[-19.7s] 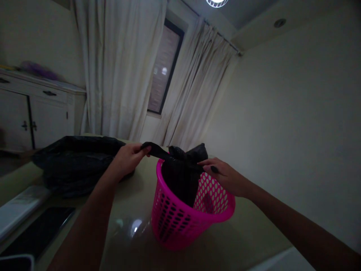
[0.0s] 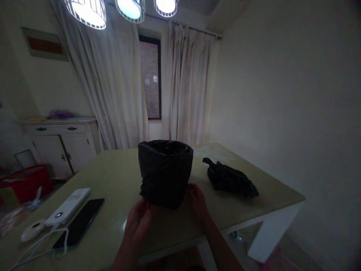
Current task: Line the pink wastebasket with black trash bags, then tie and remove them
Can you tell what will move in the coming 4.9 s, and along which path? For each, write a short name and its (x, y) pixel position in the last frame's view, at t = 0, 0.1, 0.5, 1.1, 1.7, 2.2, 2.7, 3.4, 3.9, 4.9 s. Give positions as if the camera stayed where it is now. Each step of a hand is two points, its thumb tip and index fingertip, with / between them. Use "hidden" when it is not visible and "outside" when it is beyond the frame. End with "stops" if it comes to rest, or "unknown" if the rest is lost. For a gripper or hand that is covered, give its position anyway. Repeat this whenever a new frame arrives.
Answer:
wide-open black trash bag: (165, 173) (166, 174) (167, 176) (167, 171) (163, 172) (171, 164) (172, 158) (170, 150) (171, 150) (181, 139)
left hand: (147, 200)/(146, 189) (150, 204)/(148, 195) (165, 211)/(166, 204) (164, 204)/(167, 191) (158, 198)/(163, 192) (163, 178)/(163, 174) (172, 175)/(170, 179) (172, 170)/(169, 176) (178, 170)/(174, 177) (183, 171)/(179, 176)
right hand: (188, 188)/(186, 186) (187, 192)/(185, 188) (186, 191)/(184, 183) (189, 193)/(184, 185) (183, 205)/(177, 195) (185, 198)/(183, 187) (201, 167)/(200, 164) (195, 143)/(190, 141) (185, 141)/(179, 142) (204, 123)/(205, 122)

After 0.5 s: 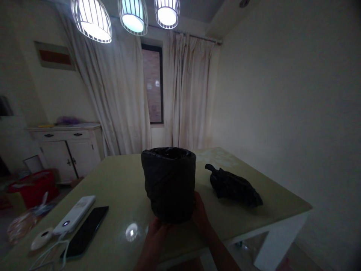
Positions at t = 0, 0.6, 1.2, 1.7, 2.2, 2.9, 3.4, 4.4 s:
wide-open black trash bag: (169, 184) (169, 179) (166, 179) (174, 172) (175, 167) (173, 160) (173, 161) (183, 151)
left hand: (168, 221)/(169, 213) (167, 212)/(170, 200) (161, 206)/(166, 200) (166, 187)/(166, 182) (174, 185)/(173, 188) (175, 179)/(172, 186) (180, 180)/(177, 186) (185, 180)/(181, 185)
right hand: (189, 199)/(187, 191) (191, 201)/(187, 193) (186, 213)/(180, 203) (187, 206)/(185, 195) (203, 175)/(202, 171) (197, 151)/(192, 149) (186, 150)/(181, 151) (205, 134)/(207, 132)

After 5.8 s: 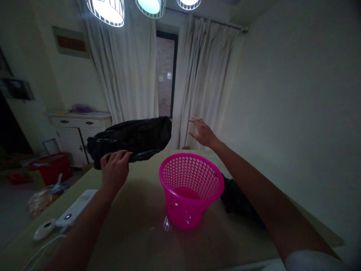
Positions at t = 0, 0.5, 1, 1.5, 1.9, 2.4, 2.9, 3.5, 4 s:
black trash bag with twisted ends: (237, 202) (237, 202) (258, 175) (212, 139) (194, 178) (192, 178) (190, 175) (190, 172) (204, 192)
wide-open black trash bag: (131, 140) (116, 174) (126, 175) stops
left hand: (126, 158)/(132, 154) (133, 183)/(131, 173) (184, 196)/(180, 203) (185, 195)/(181, 204) (182, 189)/(180, 197) (181, 167)/(181, 161) (169, 162)/(167, 165) (159, 156)/(157, 157) (141, 165)/(141, 163)
right hand: (189, 133)/(187, 122) (235, 207)/(235, 191) (272, 158)/(277, 157) (223, 103)/(234, 100) (179, 156)/(178, 160) (187, 156)/(183, 152) (202, 161)/(196, 153) (209, 155)/(209, 157) (225, 178)/(222, 174)

